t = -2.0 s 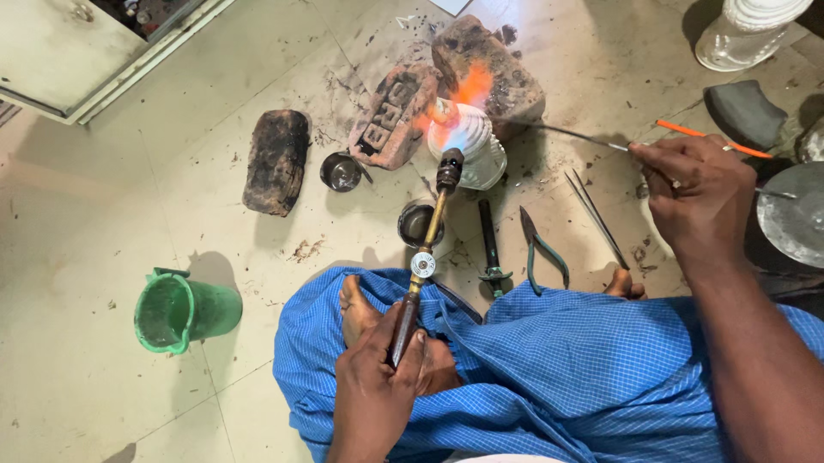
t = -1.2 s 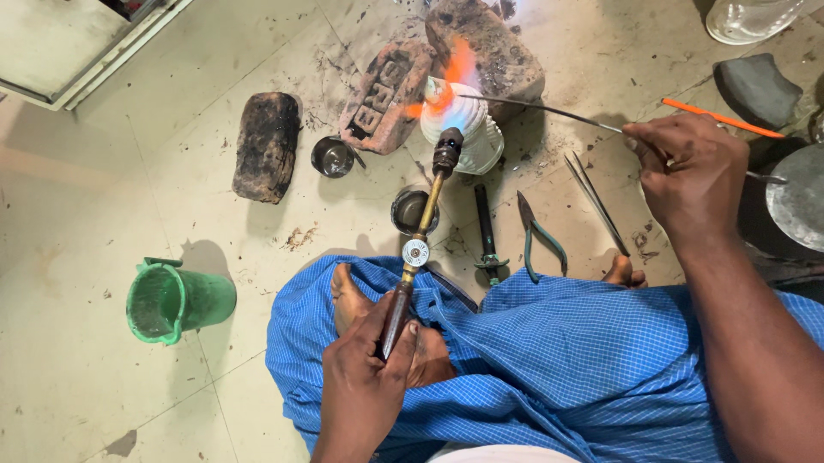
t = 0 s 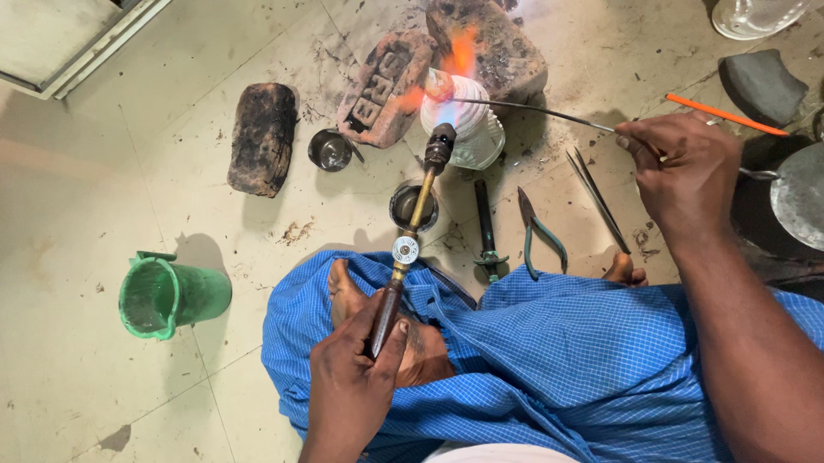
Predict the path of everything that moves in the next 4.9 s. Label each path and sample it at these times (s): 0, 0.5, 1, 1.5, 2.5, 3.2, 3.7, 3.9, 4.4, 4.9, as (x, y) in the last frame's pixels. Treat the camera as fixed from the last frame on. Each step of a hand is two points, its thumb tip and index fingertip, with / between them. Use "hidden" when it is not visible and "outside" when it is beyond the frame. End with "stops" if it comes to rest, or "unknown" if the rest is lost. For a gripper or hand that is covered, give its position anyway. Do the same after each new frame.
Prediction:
brass gas torch with dark handle: (406, 247) (404, 247) (402, 249) (401, 248) (404, 249) (404, 247) (411, 245) (418, 243) (421, 243) (421, 236)
long thin metal rod: (615, 130) (614, 132) (618, 130) (614, 134) (617, 133) (616, 135) (615, 134) (617, 134) (619, 132) (648, 110)
left hand: (400, 327)/(383, 288) (397, 323)/(384, 293) (396, 324)/(383, 293) (396, 325)/(383, 292) (397, 325)/(382, 294) (399, 323)/(383, 293) (403, 322)/(388, 287) (410, 319)/(393, 289) (413, 320)/(396, 289) (415, 309)/(397, 279)
right hand: (627, 138)/(622, 134) (629, 141)/(623, 133) (634, 140)/(628, 134) (628, 144)/(624, 135) (637, 143)/(629, 133) (632, 140)/(626, 136) (634, 144)/(629, 135) (638, 145)/(629, 137) (639, 145)/(632, 133) (662, 116)/(660, 108)

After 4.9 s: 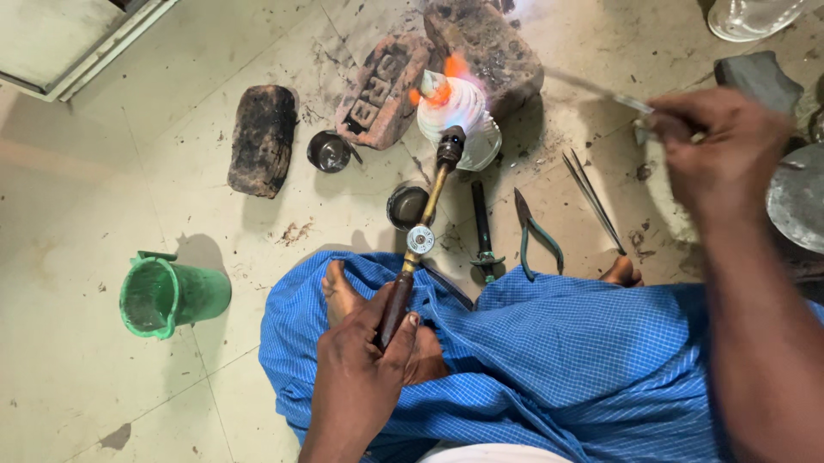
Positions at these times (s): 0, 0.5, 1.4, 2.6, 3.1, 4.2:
long thin metal rod: (650, 109) (636, 73) (633, 78) (627, 82) stops
right hand: (664, 116)/(662, 107) (677, 95)/(658, 75) (663, 91)/(643, 81) (652, 93)/(638, 88) stops

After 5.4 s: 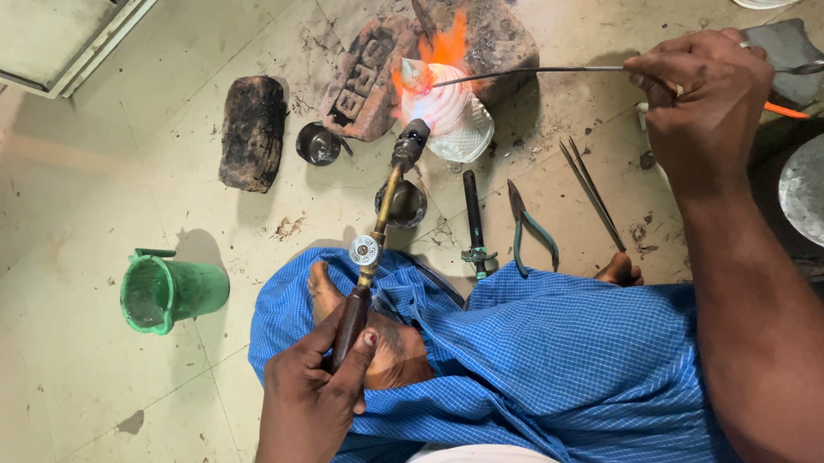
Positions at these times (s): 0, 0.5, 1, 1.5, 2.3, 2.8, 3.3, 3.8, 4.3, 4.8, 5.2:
brass gas torch with dark handle: (369, 248) (371, 250) (374, 250) (375, 249) (365, 260) (368, 261) (368, 261) (341, 254) (361, 256) stops
left hand: (376, 331)/(361, 295) (377, 332)/(360, 296) (379, 335)/(361, 297) (382, 332)/(364, 294) (369, 344)/(356, 304) (371, 346)/(356, 307) (372, 345)/(357, 306) (354, 335)/(333, 298) (367, 342)/(353, 305) stops
right hand: (655, 85)/(634, 71) (655, 84)/(636, 73) (661, 79)/(637, 71) (659, 81)/(637, 72) (665, 83)/(640, 71) (669, 82)/(641, 73) (669, 80)/(641, 72) (672, 85)/(640, 73) stops

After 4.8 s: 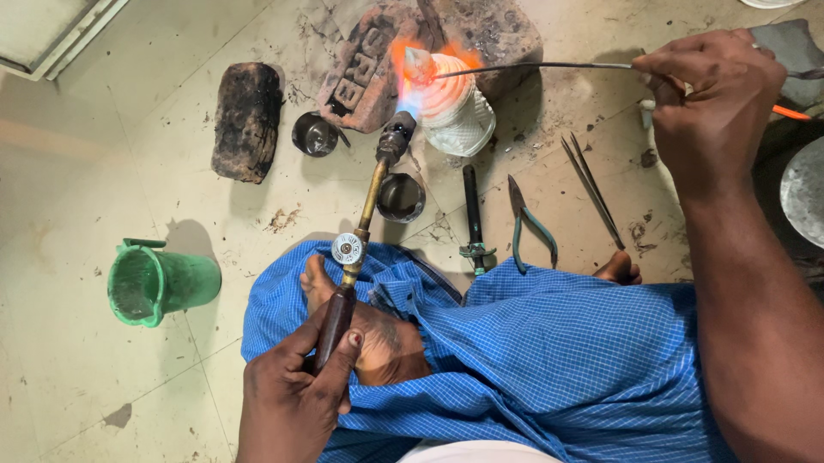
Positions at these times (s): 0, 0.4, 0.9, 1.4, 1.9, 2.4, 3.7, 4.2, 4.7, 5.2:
brass gas torch with dark handle: (353, 247) (353, 250) (355, 252) (323, 243) (346, 242) stops
left hand: (362, 334)/(345, 297) (362, 335)/(346, 299) (361, 337)/(347, 303) (335, 322)/(322, 297) (351, 326)/(343, 296) stops

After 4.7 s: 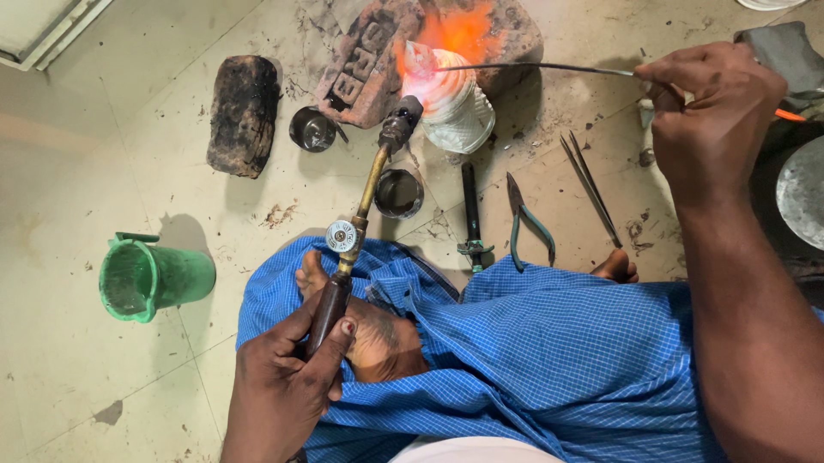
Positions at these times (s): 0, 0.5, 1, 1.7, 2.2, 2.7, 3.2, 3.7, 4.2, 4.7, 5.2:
brass gas torch with dark handle: (348, 234) (346, 236) (346, 236) (362, 235) (353, 235) (357, 234) (362, 236) (296, 236) (355, 234) (335, 237) (347, 235)
left hand: (351, 320)/(341, 287) (351, 323)/(338, 287) (351, 323)/(338, 289) (361, 324)/(350, 290) (356, 322)/(343, 289) (359, 323)/(349, 289) (360, 326)/(347, 290) (309, 320)/(298, 294) (357, 321)/(346, 287) (342, 321)/(329, 289) (351, 321)/(335, 287)

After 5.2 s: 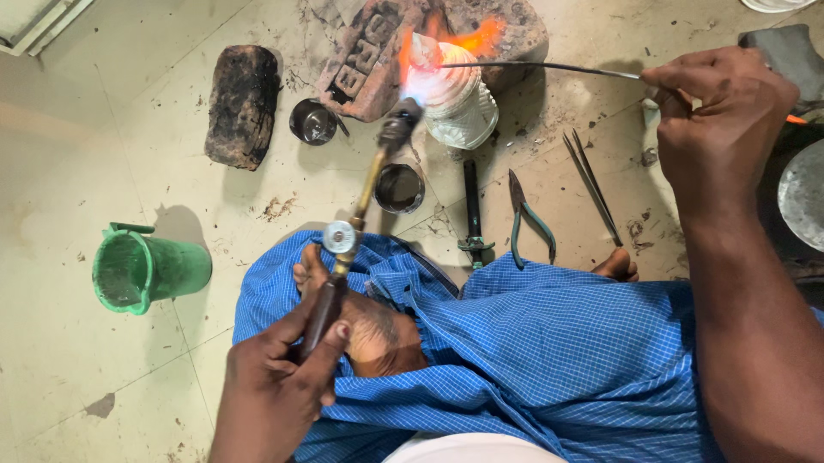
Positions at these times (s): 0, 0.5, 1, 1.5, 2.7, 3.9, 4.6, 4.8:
brass gas torch with dark handle: (345, 235) (366, 229) (433, 257) (397, 258) (399, 255) (333, 262) (377, 268) (377, 267)
left hand: (349, 323)/(332, 288) (366, 323)/(351, 281) (411, 390)/(376, 306) (379, 378)/(344, 308) (373, 380)/(342, 311) (319, 365)/(287, 316) (353, 376)/(328, 318) (350, 379)/(323, 316)
right hand: (684, 93)/(657, 82) (685, 94)/(655, 82) (673, 91)/(660, 87) (662, 88)/(650, 78) (660, 84)/(650, 81) (665, 87)/(656, 80) (658, 85)/(648, 79) (659, 89)/(648, 82)

